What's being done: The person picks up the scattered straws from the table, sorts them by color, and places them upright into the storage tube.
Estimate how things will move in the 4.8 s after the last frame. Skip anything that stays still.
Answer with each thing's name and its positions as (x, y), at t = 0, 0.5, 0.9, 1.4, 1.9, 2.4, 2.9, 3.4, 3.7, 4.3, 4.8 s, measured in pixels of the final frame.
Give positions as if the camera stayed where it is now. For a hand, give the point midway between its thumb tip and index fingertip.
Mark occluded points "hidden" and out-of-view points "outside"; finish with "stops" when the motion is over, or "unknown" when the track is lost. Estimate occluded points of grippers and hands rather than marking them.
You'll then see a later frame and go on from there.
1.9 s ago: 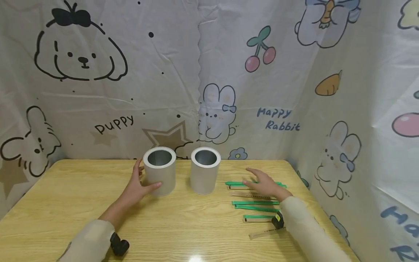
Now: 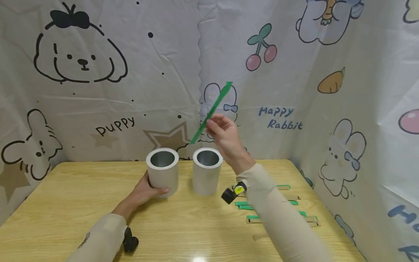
green wrapped straw: (212, 113) (168, 150) (176, 150) stops
green wrapped straw: (263, 186) (263, 186) (263, 186) (260, 187) (251, 152) (193, 125) (176, 150) stops
green wrapped straw: (266, 203) (266, 203) (266, 203) (266, 203) (266, 203) (266, 203) (266, 203) (266, 203) (266, 203) (261, 178) (209, 117)
right hand: (207, 123) (174, 143) (225, 147) (255, 183) (248, 152) (195, 126) (204, 142) (246, 181) (258, 196) (256, 176) (209, 120)

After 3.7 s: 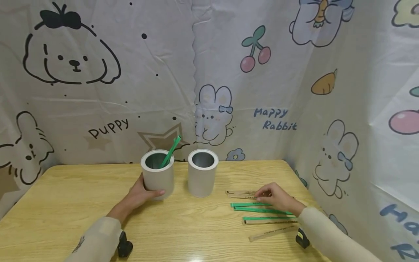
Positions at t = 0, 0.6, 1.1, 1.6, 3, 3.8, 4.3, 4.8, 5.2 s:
green wrapped straw: (261, 205) (256, 179) (203, 118) (167, 151) stops
green wrapped straw: (266, 210) (266, 210) (266, 210) (266, 210) (266, 211) (199, 155) (145, 141) (150, 164) (150, 164)
right hand: (253, 197) (252, 177) (204, 122) (175, 135) (252, 208) (197, 149) (146, 137) (176, 155) (220, 180)

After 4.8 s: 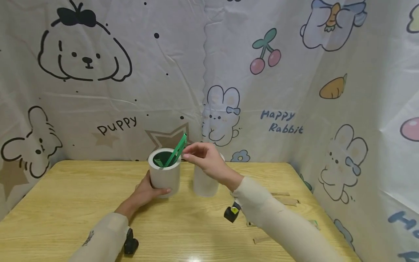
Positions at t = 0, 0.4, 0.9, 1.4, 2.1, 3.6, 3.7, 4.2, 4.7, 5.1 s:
green wrapped straw: (282, 221) (282, 221) (282, 221) (280, 221) (267, 182) (174, 154) (175, 154) (180, 154) stops
right hand: (184, 155) (227, 181) (258, 202) (270, 218) (260, 178) (171, 152) (173, 154) (180, 164) (193, 173) (210, 182)

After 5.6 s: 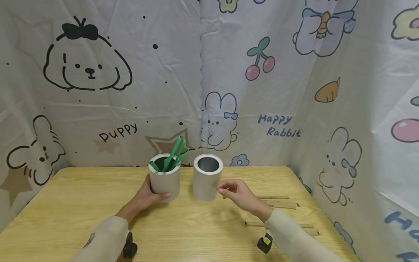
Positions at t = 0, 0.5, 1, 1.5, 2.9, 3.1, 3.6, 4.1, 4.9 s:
left hand: (163, 180) (160, 180) (154, 183) (152, 186) (179, 196) (187, 194) (197, 185) (199, 182) (201, 178)
right hand: (218, 188) (228, 186) (236, 186) (240, 187) (252, 189) (253, 189) (258, 189) (260, 191) (260, 193)

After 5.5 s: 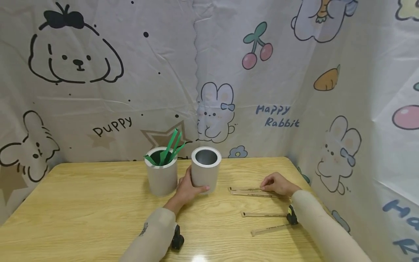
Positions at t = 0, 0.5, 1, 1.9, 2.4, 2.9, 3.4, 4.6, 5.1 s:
brown paper-wrapped straw: (258, 188) (248, 131) (211, 129) (195, 149) stops
brown paper-wrapped straw: (260, 193) (260, 193) (260, 193) (260, 192) (257, 161) (227, 123) (196, 148) stops
brown paper-wrapped straw: (264, 196) (264, 196) (264, 196) (264, 196) (264, 196) (264, 196) (264, 196) (257, 175) (230, 116)
right hand: (259, 187) (245, 139) (211, 135) (261, 190) (253, 158) (224, 128) (224, 149) (257, 176) (226, 133)

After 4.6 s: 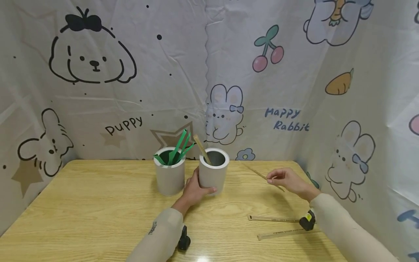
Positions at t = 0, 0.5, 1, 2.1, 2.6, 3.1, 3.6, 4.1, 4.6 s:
brown paper-wrapped straw: (264, 178) (239, 118) (205, 149) stops
brown paper-wrapped straw: (282, 220) (282, 220) (282, 220) (282, 219) (278, 215) (251, 145) (222, 134) (208, 146) (208, 146)
right hand: (265, 179) (235, 135) (224, 145) (276, 212) (274, 210) (248, 148) (221, 135) (239, 159) (264, 200)

